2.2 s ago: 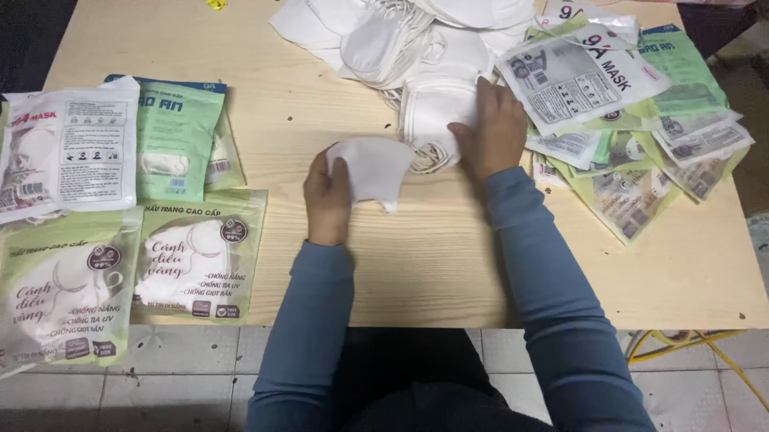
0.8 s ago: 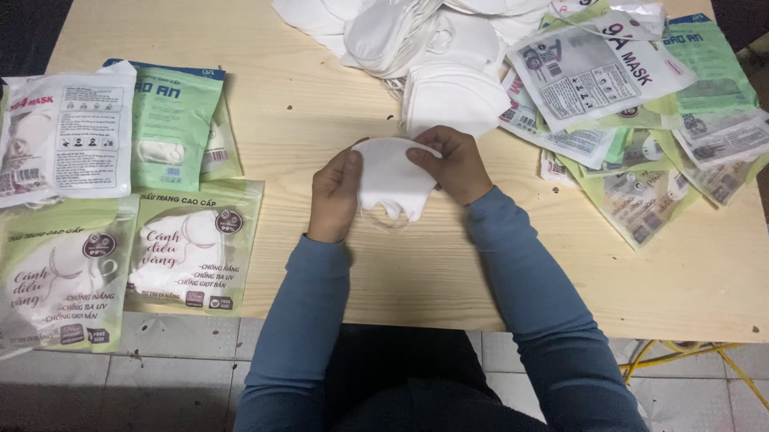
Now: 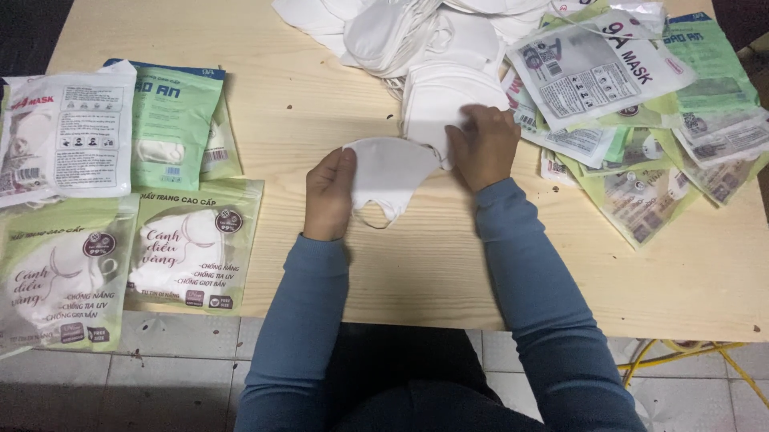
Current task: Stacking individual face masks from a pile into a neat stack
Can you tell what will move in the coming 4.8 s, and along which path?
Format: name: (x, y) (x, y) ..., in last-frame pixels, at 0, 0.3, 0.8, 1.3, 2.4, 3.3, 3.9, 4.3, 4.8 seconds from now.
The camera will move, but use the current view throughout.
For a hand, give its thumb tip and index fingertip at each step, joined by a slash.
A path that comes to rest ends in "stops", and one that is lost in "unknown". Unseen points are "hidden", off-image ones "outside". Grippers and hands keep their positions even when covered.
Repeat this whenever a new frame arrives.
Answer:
stack of white face masks: (384, 176) (383, 175) (364, 166) (385, 181) (365, 165) (385, 170) (379, 168) (369, 171) (386, 178)
white face mask: (388, 172) (386, 170) (365, 161) hidden hidden hidden hidden hidden hidden
white face mask: (447, 103) (445, 105) (450, 103) (393, 171) (364, 159) hidden hidden hidden hidden
white face mask: hidden hidden hidden (450, 101) (434, 131) (387, 164) (380, 162) hidden hidden
white face mask: hidden hidden hidden hidden hidden (450, 95) (453, 107) (408, 152) (388, 170)
left hand: (347, 152)/(361, 148) (344, 152)/(359, 148) (322, 153)/(333, 149) (345, 149)/(360, 143) (330, 149)/(341, 141) (345, 150)/(355, 140) (342, 150)/(350, 141) (340, 150)/(352, 142) (354, 154)/(360, 143)
right hand: (451, 126)/(464, 109) (454, 129)/(473, 97) (475, 104)/(486, 104) (408, 159)/(414, 156) (460, 109)/(457, 112) (456, 109)/(456, 108) (490, 99)/(498, 102) (435, 127)/(441, 121) (413, 140)/(417, 136)

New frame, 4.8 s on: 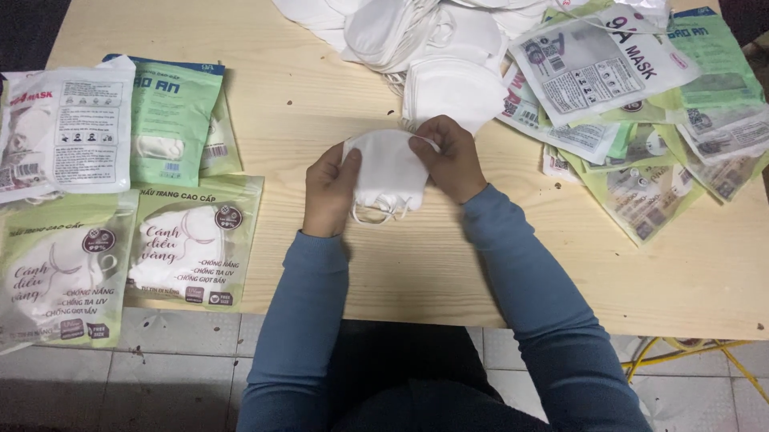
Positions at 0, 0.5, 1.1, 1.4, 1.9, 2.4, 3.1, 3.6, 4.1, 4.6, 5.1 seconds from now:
stack of white face masks: (386, 175) (386, 167) (380, 164) (370, 160) (387, 171) (386, 170) (366, 171) (384, 167) stops
white face mask: (388, 167) (388, 160) (381, 156) (372, 151) hidden hidden hidden hidden hidden hidden hidden
white face mask: (455, 92) (455, 92) (458, 100) (461, 110) (395, 159) (388, 162) (410, 143) (387, 158) (391, 161) stops
white face mask: hidden hidden hidden hidden (451, 87) (451, 87) (451, 87) (451, 87) (451, 87) (446, 98) (458, 101)
left hand: (354, 151)/(360, 140) (351, 147)/(358, 139) (344, 147)/(350, 138) (336, 146)/(340, 135) (347, 145)/(356, 137) (349, 145)/(357, 140) (339, 144)/(348, 139) (354, 149)/(355, 139) (356, 158)/(365, 139) (361, 157)/(373, 149) (362, 154)/(367, 143)
right hand: (413, 137)/(417, 132) (465, 121)/(488, 83) (502, 93)/(506, 96) (494, 91)/(502, 93) (430, 124)/(433, 122) (413, 137)/(421, 129) (449, 120)/(449, 114) (433, 123)/(433, 122) (468, 114)/(492, 85) (485, 105)/(487, 100) (496, 96)/(496, 92)

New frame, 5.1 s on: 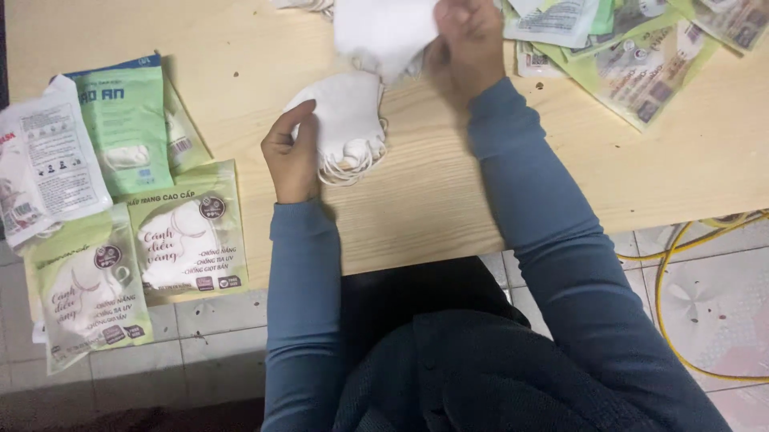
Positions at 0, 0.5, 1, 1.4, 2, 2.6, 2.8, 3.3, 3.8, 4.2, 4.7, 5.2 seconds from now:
stack of white face masks: (344, 120) (353, 126) (350, 130) (343, 134) (342, 134) (351, 128) (353, 130) (352, 133) (350, 135) (350, 135) (334, 139) (335, 142)
white face mask: (384, 26) (353, 119) (350, 120) hidden hidden hidden hidden hidden hidden hidden hidden hidden
white face mask: hidden (389, 24) (384, 41) (366, 92) (354, 103) (352, 119) (354, 121) (352, 123) (350, 124) (350, 125) hidden hidden
white face mask: hidden hidden hidden (385, 20) (385, 20) (385, 20) (385, 20) (385, 20) (375, 42) (366, 55) (359, 68) (344, 87)
left hand: (310, 117)/(312, 103) (310, 120)/(318, 115) (310, 121)/(319, 126) (302, 119)/(313, 133) (295, 117)/(313, 132) (306, 119)/(317, 113) (311, 121)/(319, 119) (310, 121)/(320, 122) (308, 123)/(317, 123) (306, 124)/(314, 123) (287, 123)/(290, 112) (282, 121)/(291, 111)
right hand: (439, 5)/outside (402, 49)/(410, 37) (422, 39)/(426, 38) (397, 58)/(404, 53) (385, 67)/(393, 61) (409, 44)/(418, 22) (411, 57)/(426, 9) (408, 52)/(430, 0) (401, 55)/(408, 45) (393, 66)/(407, 66) (382, 63)/(379, 42) (367, 75)/(372, 60)

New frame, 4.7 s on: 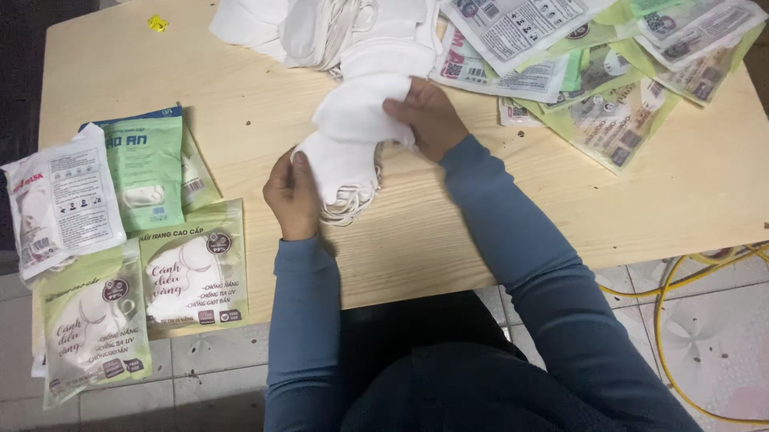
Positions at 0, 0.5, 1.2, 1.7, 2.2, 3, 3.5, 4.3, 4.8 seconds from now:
stack of white face masks: (339, 172) (339, 174) (341, 158) (344, 162) (347, 163) (352, 168) (355, 171) (348, 173) (348, 175)
white face mask: (363, 110) (349, 126) (339, 148) (341, 153) hidden hidden hidden hidden hidden
white face mask: (387, 58) (387, 58) (387, 58) (377, 77) (345, 147) (349, 157) (352, 162) hidden hidden
white face mask: hidden hidden hidden hidden (377, 74) (377, 74) (370, 89) (352, 146) (371, 127)
left hand: (297, 157)/(300, 147) (292, 155)/(301, 146) (297, 154)/(309, 151) (304, 155)/(308, 150) (298, 152)/(307, 143) (315, 160)/(299, 137) (320, 162)/(321, 145) (291, 145)/(314, 147) (312, 160)/(318, 157)
right hand: (383, 105)/(381, 88) (370, 115)/(375, 103) (396, 88)/(403, 80) (415, 69)/(419, 70) (371, 123)/(375, 117) (407, 88)/(423, 48) (404, 84)/(412, 76) (377, 117)/(382, 105) (394, 99)/(399, 93)

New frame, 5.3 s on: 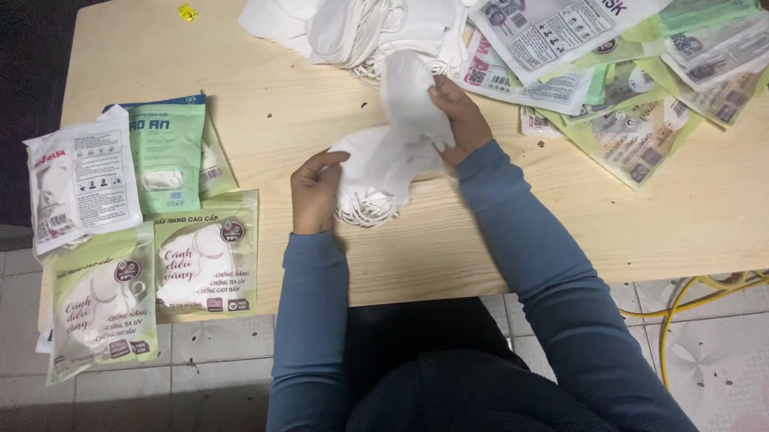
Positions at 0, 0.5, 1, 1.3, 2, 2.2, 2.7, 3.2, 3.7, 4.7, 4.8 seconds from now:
stack of white face masks: (367, 175) (375, 174) (373, 183) (373, 183) (368, 170) (368, 172) (407, 90) (382, 86) stops
white face mask: (413, 106) (391, 75) (368, 144) (361, 149) (292, 144) (294, 142) (351, 158) (341, 162) (353, 169) stops
white face mask: hidden hidden hidden hidden hidden hidden hidden (393, 99) (366, 157) stops
white face mask: hidden hidden hidden hidden hidden hidden hidden hidden (418, 81) (411, 94) (408, 96)
left hand: (336, 167)/(346, 156) (350, 157)/(357, 168) (308, 146)/(307, 137) (307, 145)/(321, 131) (261, 156)/(268, 138) (261, 153)/(268, 133) (315, 151)/(325, 141) (318, 150)/(322, 135) (323, 149)/(331, 133) stops
right hand: (428, 92)/(426, 88) (406, 82)/(405, 83) (414, 105)/(416, 99) (396, 117)/(400, 110) (376, 177)/(385, 119) (374, 174)/(375, 131) (428, 103)/(439, 56) (405, 99)/(410, 101) (374, 150)/(382, 143) (434, 91)/(441, 70) (431, 84)/(439, 75)

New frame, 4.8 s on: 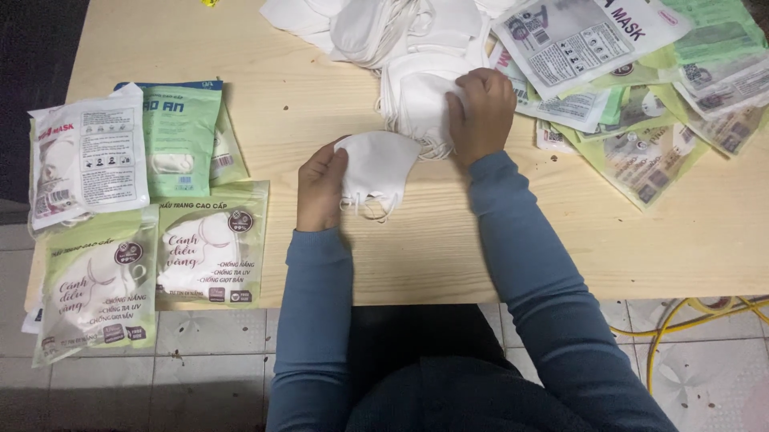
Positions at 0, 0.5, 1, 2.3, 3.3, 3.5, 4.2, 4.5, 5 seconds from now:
white face mask: (427, 102) (436, 100) (380, 163) (376, 161) hidden hidden hidden hidden hidden
white face mask: hidden hidden (438, 91) (429, 100) (380, 163) (381, 161) (379, 165) (374, 161) hidden
white face mask: hidden hidden hidden hidden (439, 97) (439, 97) (428, 107) (439, 84) (387, 161)
right hand: (451, 93)/(460, 85) (452, 90)/(464, 81) (393, 137)/(396, 126) (459, 81)/(458, 81) (393, 138)/(394, 132) (391, 140)/(392, 134) (446, 106)/(456, 99) (461, 80)/(468, 76) (397, 145)/(396, 116)

